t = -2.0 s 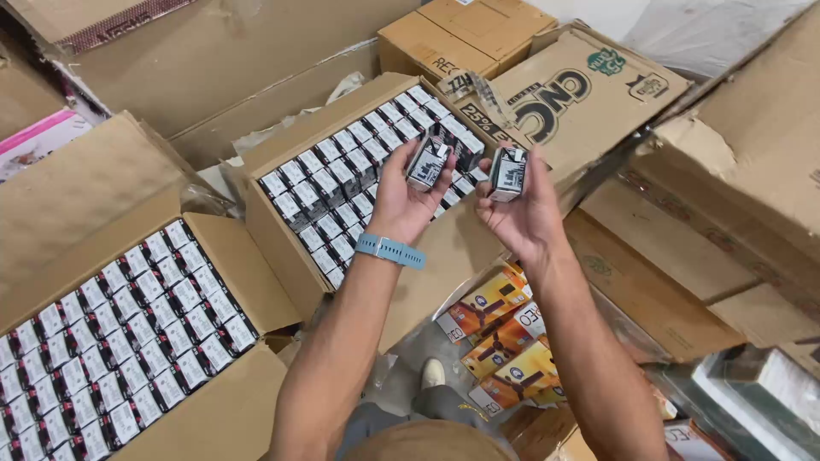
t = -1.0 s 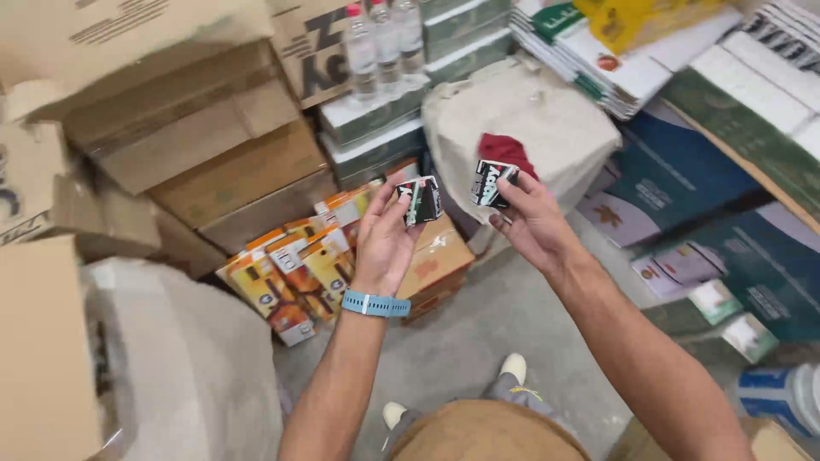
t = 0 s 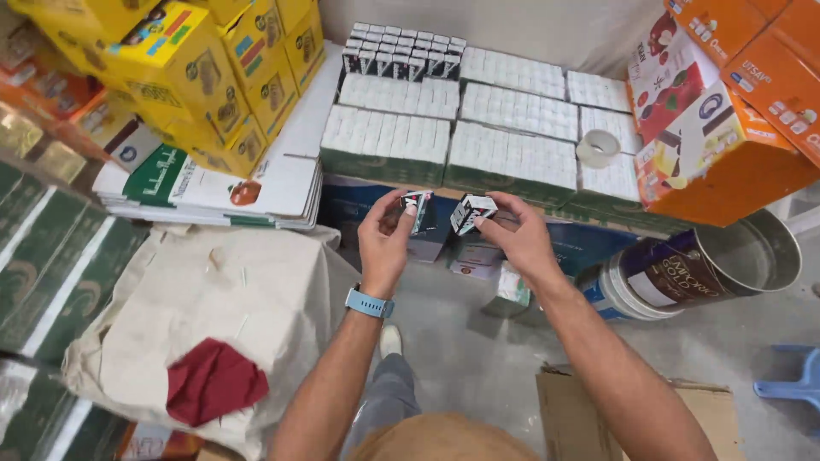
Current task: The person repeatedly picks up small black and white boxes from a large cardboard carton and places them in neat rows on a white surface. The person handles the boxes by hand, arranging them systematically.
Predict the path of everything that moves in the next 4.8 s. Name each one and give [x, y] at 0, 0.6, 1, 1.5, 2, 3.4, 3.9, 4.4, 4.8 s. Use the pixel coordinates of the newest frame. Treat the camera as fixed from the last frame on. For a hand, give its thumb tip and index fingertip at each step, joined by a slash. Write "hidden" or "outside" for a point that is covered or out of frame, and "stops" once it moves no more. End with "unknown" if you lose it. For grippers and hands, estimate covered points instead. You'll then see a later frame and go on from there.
small black and white drink box: [415, 210] [423, 99] [428, 86] [428, 82] [426, 72] stops
small black and white drink box: [471, 213] [464, 114] [455, 81] [442, 81] [443, 74] stops
left hand: [411, 208]/[403, 189] [421, 104]/[417, 88] [416, 90]/[424, 77] [414, 84]/[423, 76] [418, 60]/[412, 46] outside outside unknown
right hand: [477, 223]/[488, 195] [465, 126]/[476, 111] [458, 91]/[462, 77] [443, 91]/[450, 79] [458, 61]/[467, 51] outside outside unknown

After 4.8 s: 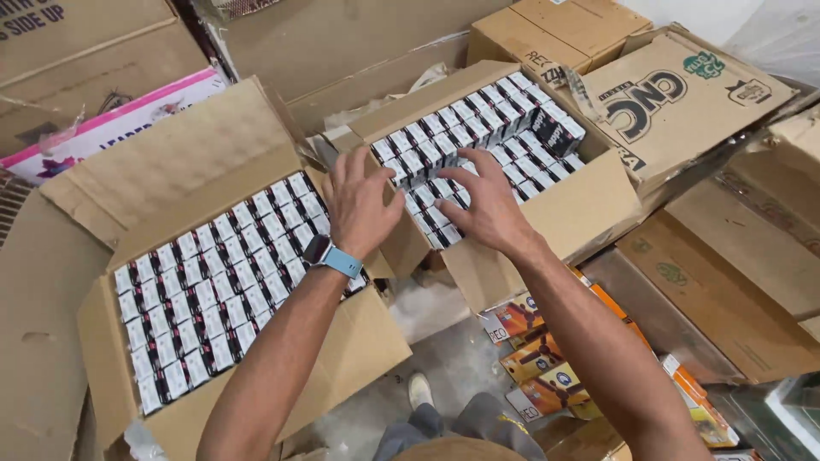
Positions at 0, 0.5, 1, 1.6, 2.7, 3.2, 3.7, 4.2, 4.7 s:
small black and white drink box: hidden hidden [400, 154] [492, 242] outside outside hidden outside outside
small black and white drink box: hidden hidden [434, 142] [569, 242] outside hidden hidden hidden hidden
left hand: [397, 193]/[392, 177] [400, 190]/[384, 168] [425, 168]/[393, 143] [504, 228]/[497, 230] outside unknown
right hand: [438, 202]/[439, 175] [419, 187]/[408, 157] [435, 165]/[435, 123] [568, 230]/[559, 218] unknown

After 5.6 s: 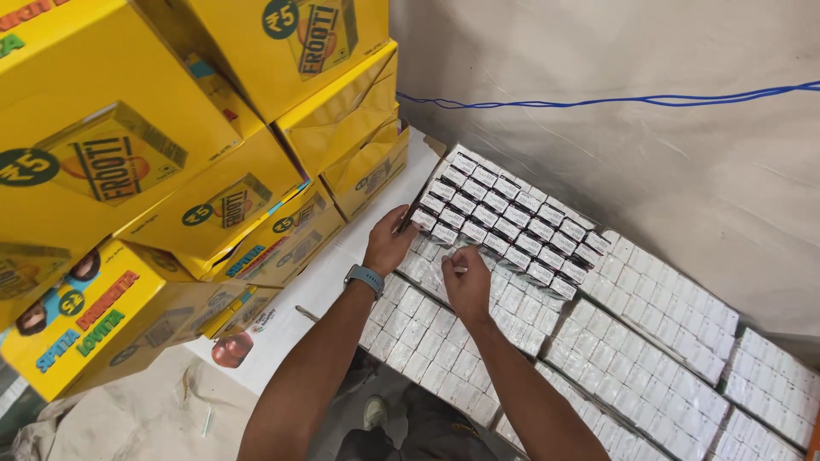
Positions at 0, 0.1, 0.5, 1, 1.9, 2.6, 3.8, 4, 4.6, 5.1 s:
left hand: [418, 225]/[407, 205] [411, 234]/[400, 212] [301, 348]/[292, 318] outside outside unknown
right hand: [446, 257]/[454, 261] [443, 262]/[450, 263] [352, 322]/[354, 308] outside outside unknown

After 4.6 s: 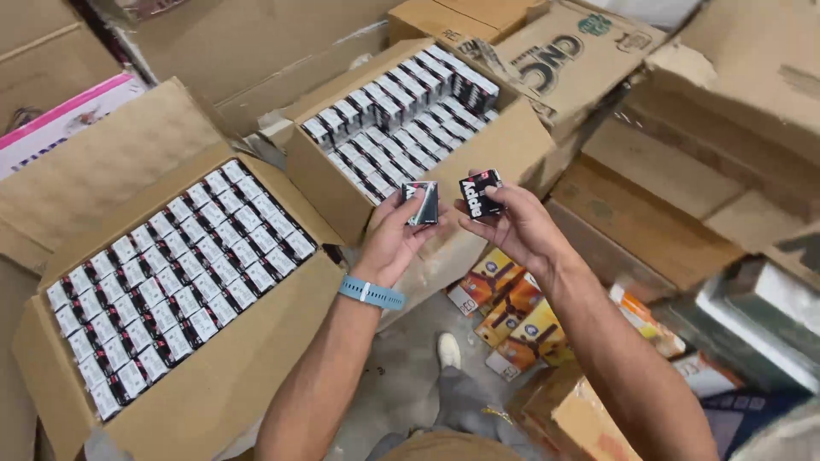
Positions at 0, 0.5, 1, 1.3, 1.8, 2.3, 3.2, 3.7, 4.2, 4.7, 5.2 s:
small black and white drink box: [420, 204] [650, 408] outside outside outside outside outside outside outside hidden hidden
small black and white drink box: [482, 193] outside outside outside hidden outside outside outside outside hidden hidden
left hand: [425, 190]/[426, 190] [668, 415]/[661, 382] outside outside outside outside outside outside outside outside outside
right hand: [484, 191]/[469, 176] outside/[738, 427] outside outside outside outside outside outside outside outside outside

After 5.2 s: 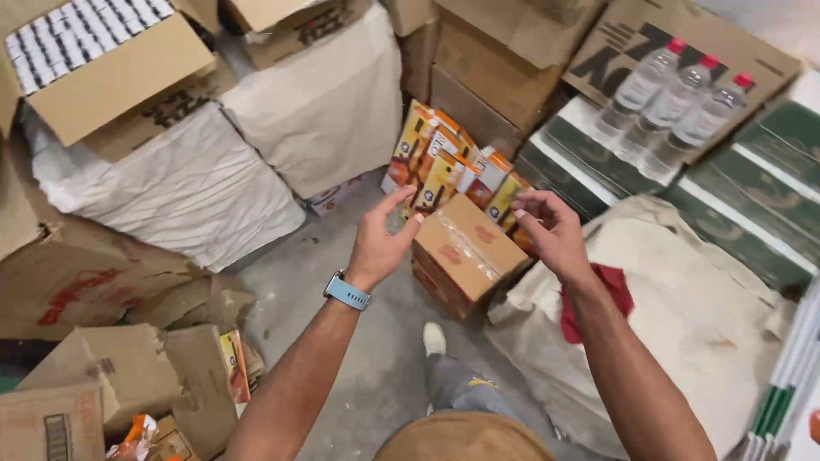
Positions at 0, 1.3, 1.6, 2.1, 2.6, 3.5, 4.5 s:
small black and white drink box: hidden outside outside outside outside [313, 21] outside
small black and white drink box: hidden outside outside outside outside [341, 37] outside
left hand: [420, 220]/[415, 191] outside outside outside outside [315, 16]/[323, 14] outside
right hand: [518, 215]/[518, 198] outside outside outside outside [331, 39]/[357, 27] outside

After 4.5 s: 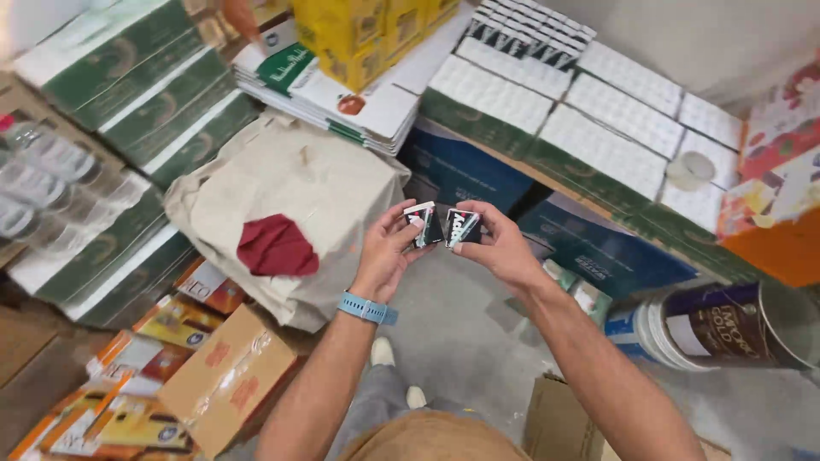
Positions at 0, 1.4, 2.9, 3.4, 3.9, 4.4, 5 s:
small black and white drink box: [423, 223] [535, 72] [535, 32] hidden hidden hidden hidden
small black and white drink box: [463, 227] [552, 75] [551, 38] hidden hidden hidden hidden
left hand: [423, 222]/[415, 202] [520, 77]/[529, 68] [481, 51]/[480, 45] [349, 150]/[339, 141] outside outside outside
right hand: [456, 252]/[461, 206] [555, 86]/[554, 68] [526, 63]/[522, 53] [394, 113]/[385, 111] [201, 335]/[186, 341] outside outside

